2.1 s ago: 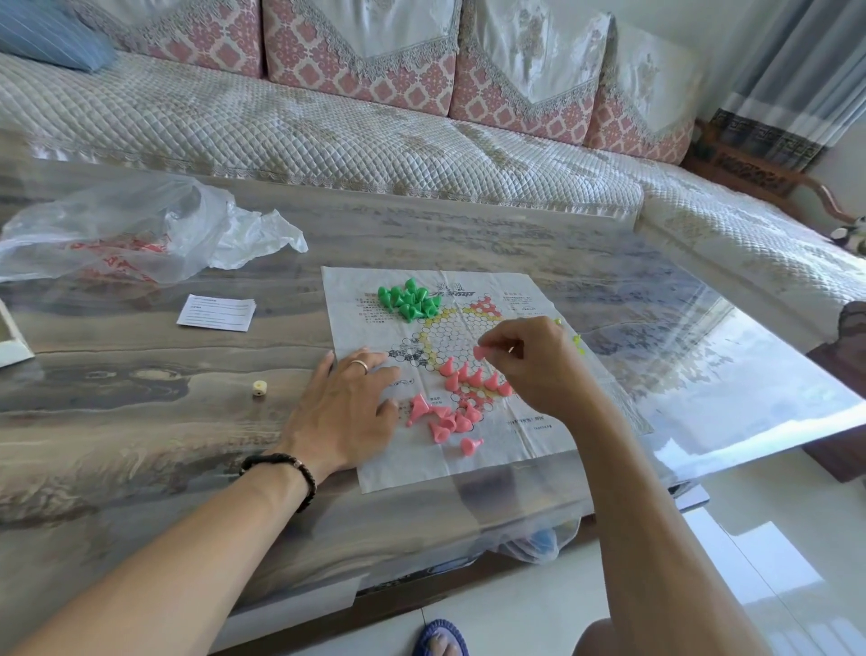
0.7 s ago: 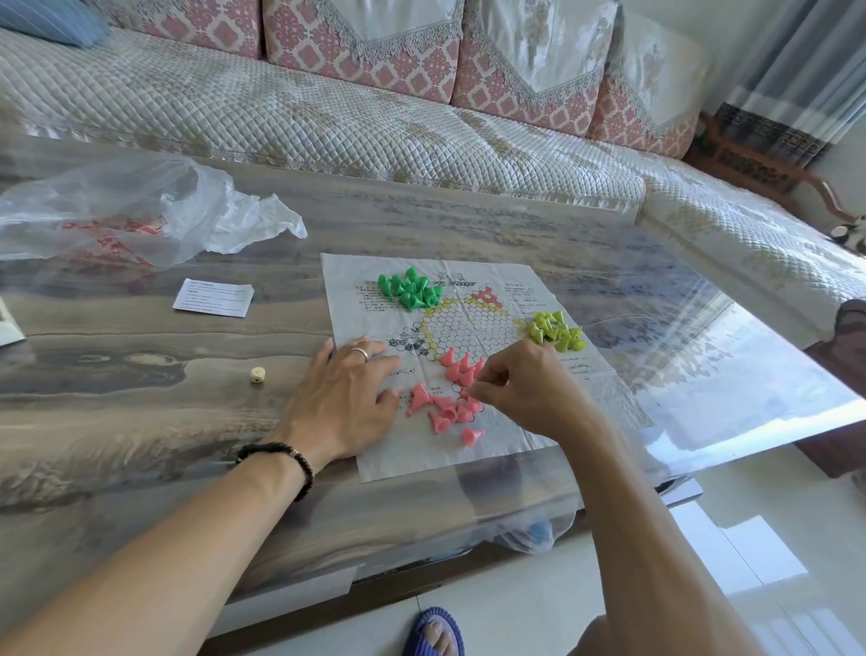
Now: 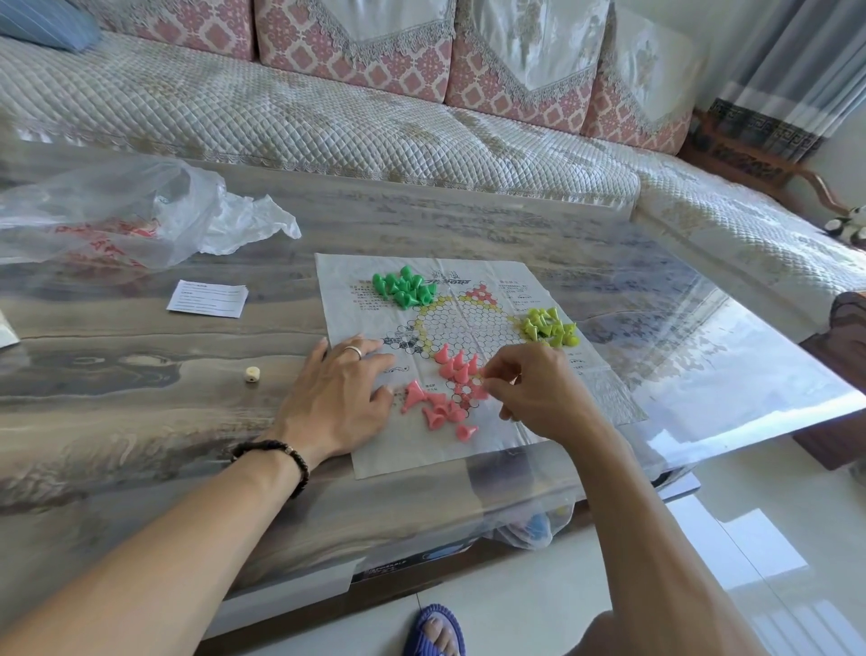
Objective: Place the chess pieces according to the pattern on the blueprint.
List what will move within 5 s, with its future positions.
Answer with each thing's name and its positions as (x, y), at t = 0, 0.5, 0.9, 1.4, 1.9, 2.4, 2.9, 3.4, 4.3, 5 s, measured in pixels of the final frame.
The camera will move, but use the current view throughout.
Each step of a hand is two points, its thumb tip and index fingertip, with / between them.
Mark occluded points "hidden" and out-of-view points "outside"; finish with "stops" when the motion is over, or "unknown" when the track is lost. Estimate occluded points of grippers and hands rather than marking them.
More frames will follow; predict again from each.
pink cone game piece: (457, 414) (457, 414) (457, 414) (457, 414) (466, 401) (493, 386) (494, 385) hidden hidden hidden
pink cone game piece: (464, 433) (464, 433) (464, 433) (464, 433) (464, 433) (464, 433) (464, 433) (471, 438) (463, 407) (452, 385)
right hand: (494, 382)/(489, 386) (498, 374)/(484, 376) (494, 367)/(479, 371) (466, 388)/(460, 391) (466, 408)/(453, 400) (507, 374)/(493, 377) (509, 369)/(495, 368) (475, 439)/(465, 426) (468, 403)/(468, 398) (461, 369)/(455, 370)

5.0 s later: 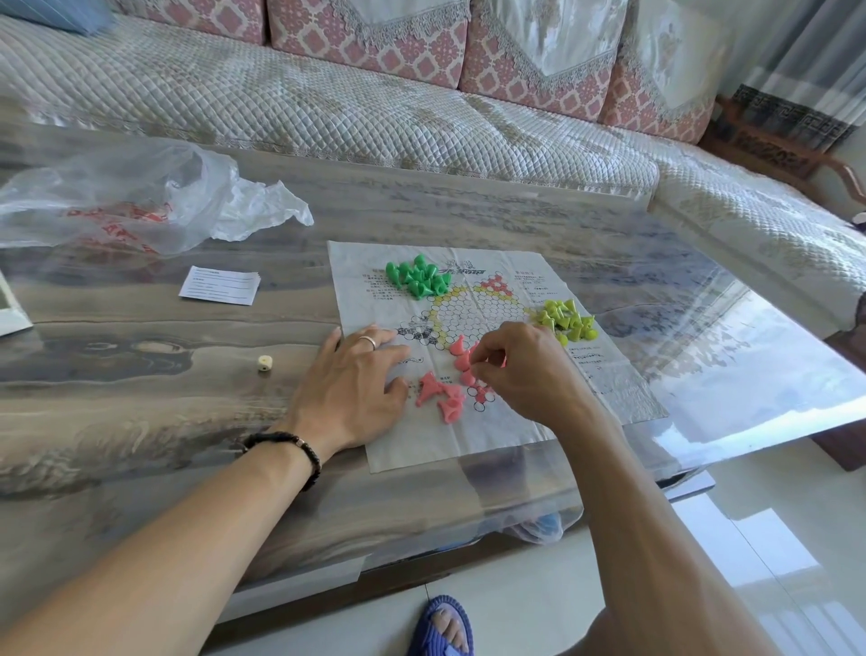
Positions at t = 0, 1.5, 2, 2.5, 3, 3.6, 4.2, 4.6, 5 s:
pink cone game piece: (452, 392) (490, 392) (489, 386) stops
pink cone game piece: (455, 403) (455, 403) (455, 403) (455, 403) (473, 432) (513, 406) (511, 391) hidden hidden
pink cone game piece: (449, 411) (449, 411) (449, 411) (449, 411) (449, 411) (449, 411) (449, 411) (449, 411) (459, 394)
right hand: (477, 361)/(471, 362) (507, 382)/(495, 387) (510, 375)/(494, 378) (505, 369)/(490, 372) (460, 427)/(462, 417) (507, 405)/(509, 399) (518, 375)/(504, 379) (453, 388)/(474, 400) (464, 375)/(454, 383)

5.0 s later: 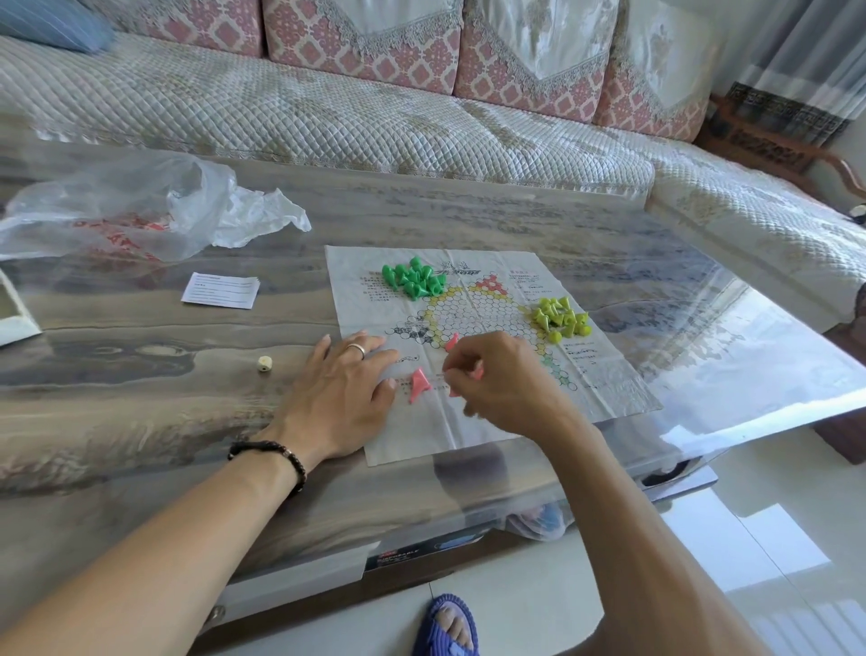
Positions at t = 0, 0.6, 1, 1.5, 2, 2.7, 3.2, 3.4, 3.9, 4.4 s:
pink cone game piece: (415, 388) (415, 388) (415, 388) (415, 388) (421, 362) (460, 382) (486, 395) stops
right hand: (458, 370)/(449, 379) (477, 386)/(471, 383) (488, 373)/(473, 378) (429, 372)/(412, 361) (415, 364)/(410, 354) (509, 368)/(502, 366) (502, 386)/(488, 383) (509, 386)/(494, 391) (478, 367)/(478, 363) (409, 358)/(411, 346)

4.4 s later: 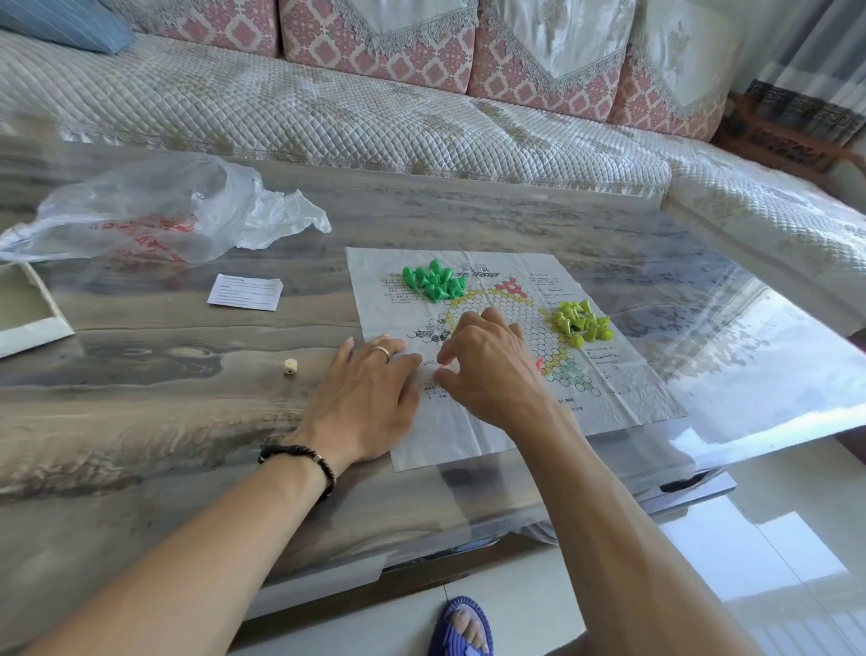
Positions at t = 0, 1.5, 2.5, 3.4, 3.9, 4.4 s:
left hand: (416, 376)/(423, 353) (431, 393)/(422, 351) (436, 388)/(422, 350) (477, 319)/(468, 322) (501, 288)/(494, 292) (517, 306)/(511, 285)
right hand: (433, 362)/(434, 350) (520, 398)/(508, 402) (523, 390)/(508, 398) (585, 328)/(574, 334) (555, 316)/(553, 310) (556, 289)/(549, 288)

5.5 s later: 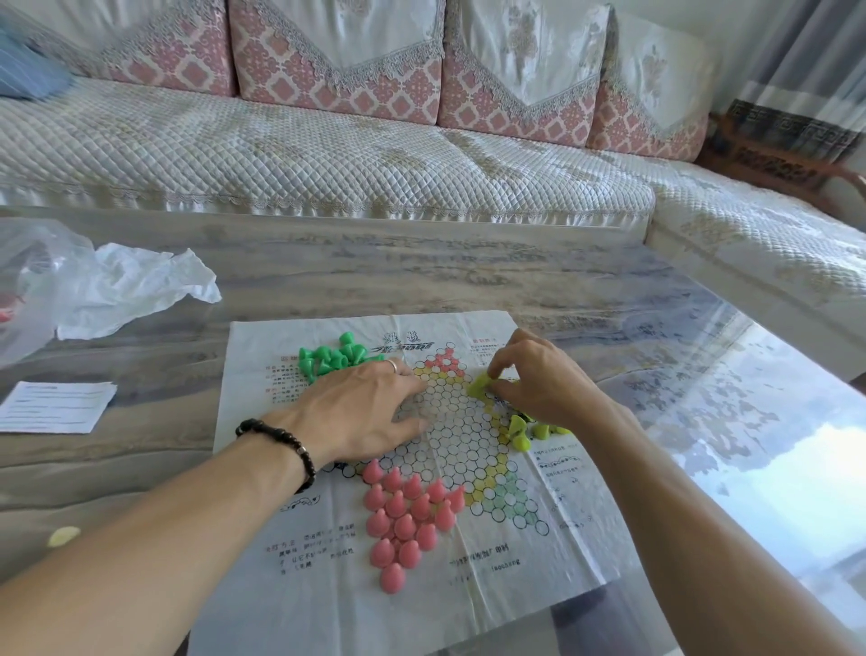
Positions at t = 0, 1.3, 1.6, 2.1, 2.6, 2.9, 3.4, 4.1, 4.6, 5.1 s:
yellow cone game piece: hidden hidden hidden (496, 372) (496, 372) (496, 372) (496, 372) (513, 374) (529, 382) (529, 382)
yellow cone game piece: hidden hidden hidden (513, 427) (499, 419) (498, 416) (488, 415) stops
right hand: (485, 381)/(486, 373) (494, 386)/(482, 390) (497, 382)/(490, 383) (501, 433)/(483, 429) (510, 405)/(499, 415) (508, 401)/(500, 402) (507, 374)/(499, 372) (515, 369)/(503, 361) (504, 433)/(501, 428) (508, 410)/(500, 407)

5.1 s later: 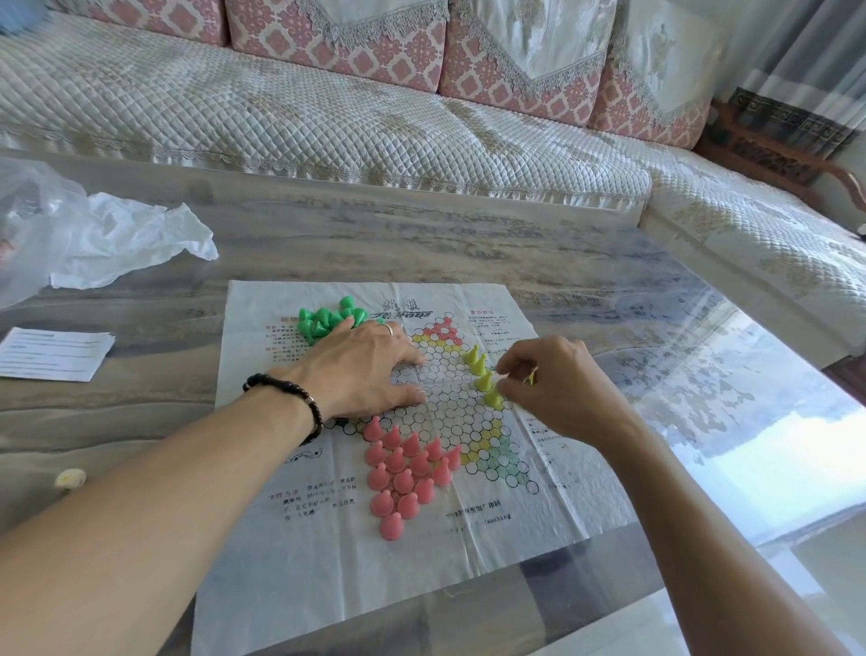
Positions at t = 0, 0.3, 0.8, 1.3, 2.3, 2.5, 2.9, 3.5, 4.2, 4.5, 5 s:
yellow cone game piece: hidden (518, 386) (522, 368) (509, 418) (500, 414) stops
yellow cone game piece: hidden hidden hidden hidden hidden hidden (509, 344) (487, 361) stops
yellow cone game piece: hidden hidden hidden hidden hidden hidden hidden hidden (545, 399) (543, 398) (499, 371)
right hand: (505, 378)/(497, 375) (519, 385)/(515, 375) (516, 370)/(519, 364) (509, 424)/(512, 414) (526, 385)/(524, 372) (527, 389)/(517, 389) (510, 341)/(499, 335) (491, 353)/(487, 348) (551, 370)/(547, 376) (559, 389)/(547, 396) (513, 355)/(504, 360)

